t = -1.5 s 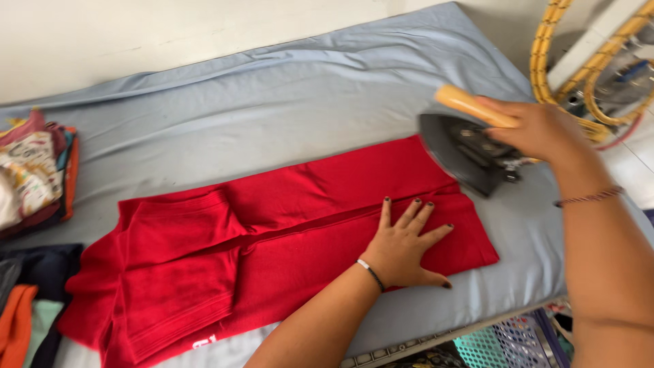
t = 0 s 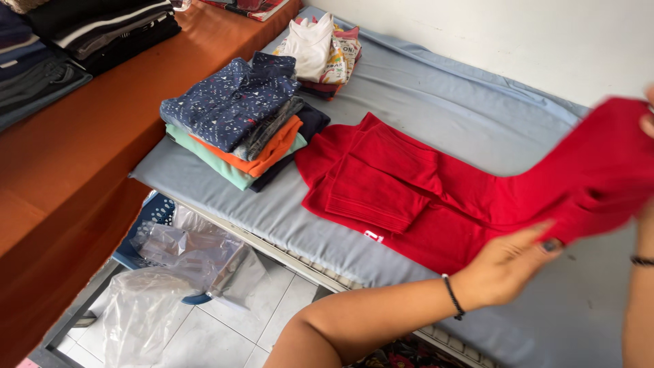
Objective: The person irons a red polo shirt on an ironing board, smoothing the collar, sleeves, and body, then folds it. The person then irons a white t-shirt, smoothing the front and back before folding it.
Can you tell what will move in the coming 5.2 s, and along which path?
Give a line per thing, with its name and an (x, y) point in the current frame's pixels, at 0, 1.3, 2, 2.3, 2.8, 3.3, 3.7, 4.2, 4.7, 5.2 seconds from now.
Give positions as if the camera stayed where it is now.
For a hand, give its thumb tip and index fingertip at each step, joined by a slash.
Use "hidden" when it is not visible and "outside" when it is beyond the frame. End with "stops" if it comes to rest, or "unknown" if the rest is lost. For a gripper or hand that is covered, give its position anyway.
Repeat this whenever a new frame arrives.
red polo shirt: (465, 199) (475, 219) (542, 269) (532, 277) (528, 266) (538, 268) stops
steam iron with wooden handle: hidden outside outside outside outside outside outside (623, 303) (581, 267) (582, 317)
left hand: (547, 252)/(559, 238) (432, 179)/(425, 164) (506, 181)/(493, 160) (490, 176)/(487, 176) (491, 176)/(486, 155) (534, 203)/(547, 166) (530, 233)/(537, 201) (532, 235)/(537, 202) (533, 234)/(537, 200) (519, 199)/(526, 178)
right hand: (646, 135)/outside (556, 227)/(562, 226) (639, 221)/(647, 215) (609, 201)/(612, 203) (548, 220)/(566, 185) outside outside outside outside outside

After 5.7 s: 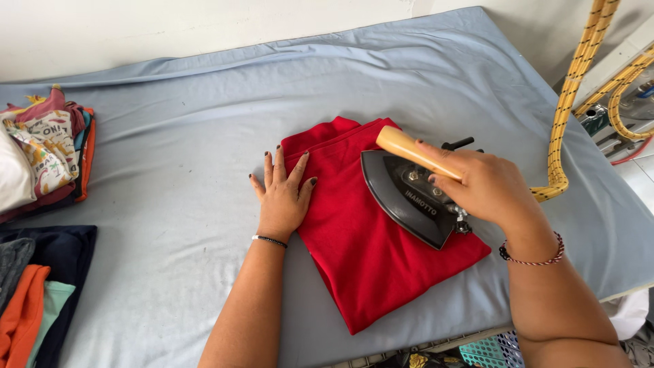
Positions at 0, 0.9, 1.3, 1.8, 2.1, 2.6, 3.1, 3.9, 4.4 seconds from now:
steam iron with wooden handle: (414, 189) (435, 207) (419, 172) (419, 209) (407, 179) (407, 192) (376, 172) (398, 252) (326, 188)
left hand: (313, 181)/(306, 154) (372, 126)/(368, 126) (368, 124)/(366, 126) (369, 123)/(367, 127) (356, 114)/(360, 109) (292, 162)/(280, 165) (287, 161)/(282, 168) (286, 158)/(283, 163) (278, 156)/(278, 159)
right hand: (431, 181)/(417, 143) (464, 196)/(441, 158) (443, 148)/(428, 119) (437, 198)/(417, 162) (419, 161)/(405, 128) (425, 181)/(403, 152) (383, 156)/(367, 124) (408, 254)/(387, 221) (318, 173)/(292, 141)

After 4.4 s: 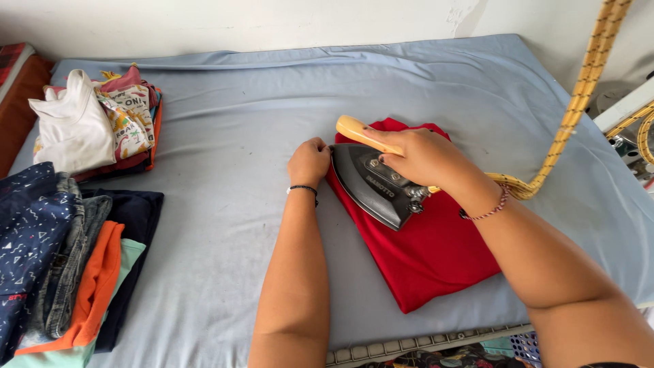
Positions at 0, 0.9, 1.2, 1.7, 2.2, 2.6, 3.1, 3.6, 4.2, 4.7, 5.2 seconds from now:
steam iron with wooden handle: (378, 179) (434, 248) (397, 189) (419, 201) (483, 252) (458, 175) (463, 165) (502, 252) (470, 183) (484, 193) (479, 178)
left hand: (327, 148)/(325, 151) (326, 145)/(323, 153) (326, 147)/(323, 153) (326, 147)/(325, 153) (394, 161)/(386, 129) (398, 178)/(384, 147) (399, 177)/(384, 147) (400, 177)/(384, 147) (399, 176)/(387, 145) (422, 128)/(420, 127) (418, 122)/(417, 124)
right hand: (384, 160)/(363, 127) (451, 244)/(427, 211) (408, 174)/(389, 144) (429, 191)/(409, 157) (500, 248)/(480, 208) (472, 159)/(462, 128) (478, 150)/(471, 117) (527, 253)/(506, 208) (479, 171)/(469, 137) (493, 186)/(476, 151) (491, 168)/(481, 135)

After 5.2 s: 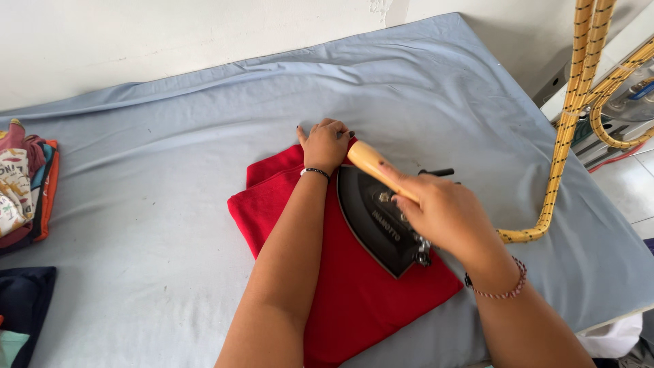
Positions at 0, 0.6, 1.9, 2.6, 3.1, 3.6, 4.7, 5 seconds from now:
steam iron with wooden handle: (383, 213) (384, 239) (365, 192) (340, 296) (268, 235) (265, 366) (287, 332) (363, 293)
left hand: (345, 136)/(346, 136) (344, 131)/(344, 136) (242, 202)/(230, 186) (236, 199)/(231, 185) (232, 199)/(231, 186) (230, 198)/(228, 186) (278, 226)/(264, 187) (291, 243)/(275, 192)
right hand: (398, 199)/(380, 164) (401, 225)/(379, 186) (385, 161)/(374, 124) (384, 264)/(359, 227) (293, 194)/(270, 162) (314, 318)/(282, 280) (324, 292)/(291, 261) (391, 267)/(389, 249)

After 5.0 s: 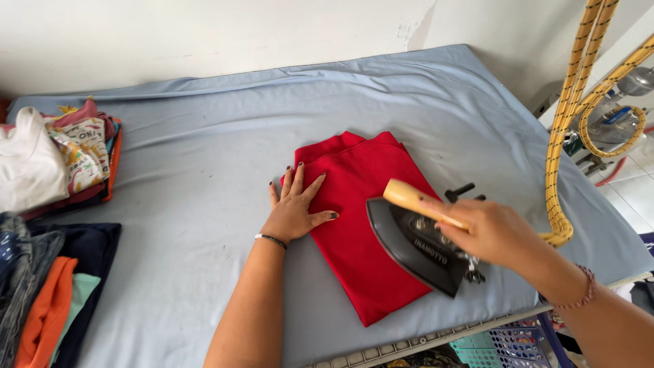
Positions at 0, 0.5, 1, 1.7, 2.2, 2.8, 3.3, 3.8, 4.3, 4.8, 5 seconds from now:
red polo shirt: (363, 225) (363, 225) (363, 225) (363, 225) (361, 215) (402, 234) (466, 365) (407, 134) (371, 199) (377, 204) (366, 205)
steam iron with wooden handle: (424, 238) (435, 167) (512, 173) stops
left hand: (338, 218)/(322, 176) (336, 218)/(321, 177) (335, 219)/(321, 178) (373, 341)/(373, 265) (422, 249)/(454, 191) (446, 189)/(453, 176) outside (340, 36)/(331, 19) (318, 279)/(331, 265) (335, 182)/(325, 189) (335, 158)/(317, 130)
right hand: (438, 227)/(436, 212) (445, 145)/(437, 119) (522, 150)/(527, 130) (465, 254)/(475, 234) (428, 230)/(435, 217) (397, 268)/(393, 242) (564, 345)/(520, 338) (508, 60)/(512, 44) (427, 252)/(400, 242) (410, 174)/(403, 173) (343, 143)/(347, 145)

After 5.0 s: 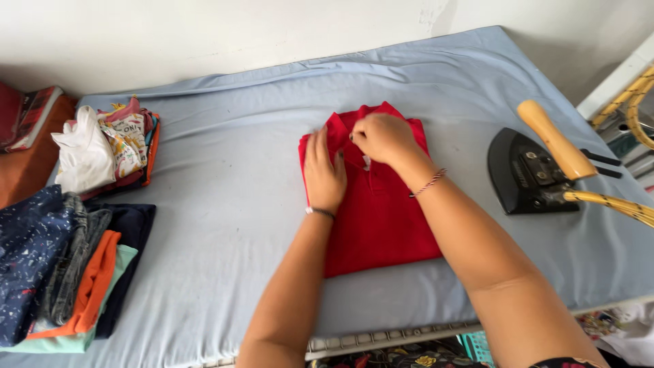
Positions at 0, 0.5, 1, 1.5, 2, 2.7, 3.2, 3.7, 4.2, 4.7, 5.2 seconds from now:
steam iron with wooden handle: (533, 169) (533, 169) (533, 169) (533, 169) (533, 169) (533, 169) (533, 169) (533, 169) (535, 166) (446, 192) (419, 178)
left hand: (344, 151)/(326, 123) (356, 171)/(352, 143) (361, 171)/(353, 149) (363, 175)/(355, 150) (366, 177)/(365, 154) (368, 181)/(363, 155) (367, 181)/(362, 154) (370, 181)/(367, 156) (382, 195)/(377, 163) (382, 194)/(372, 159) (380, 192)/(372, 159)
right hand: (352, 136)/(358, 138) (358, 121)/(364, 117) (383, 136)/(381, 134) (372, 157)/(370, 150) (379, 144)/(373, 151) (375, 159)/(360, 135) (371, 125)/(365, 97) (463, 126)/(470, 94) (550, 159)/(559, 117) (483, 187)/(472, 148) (438, 162)/(425, 131)

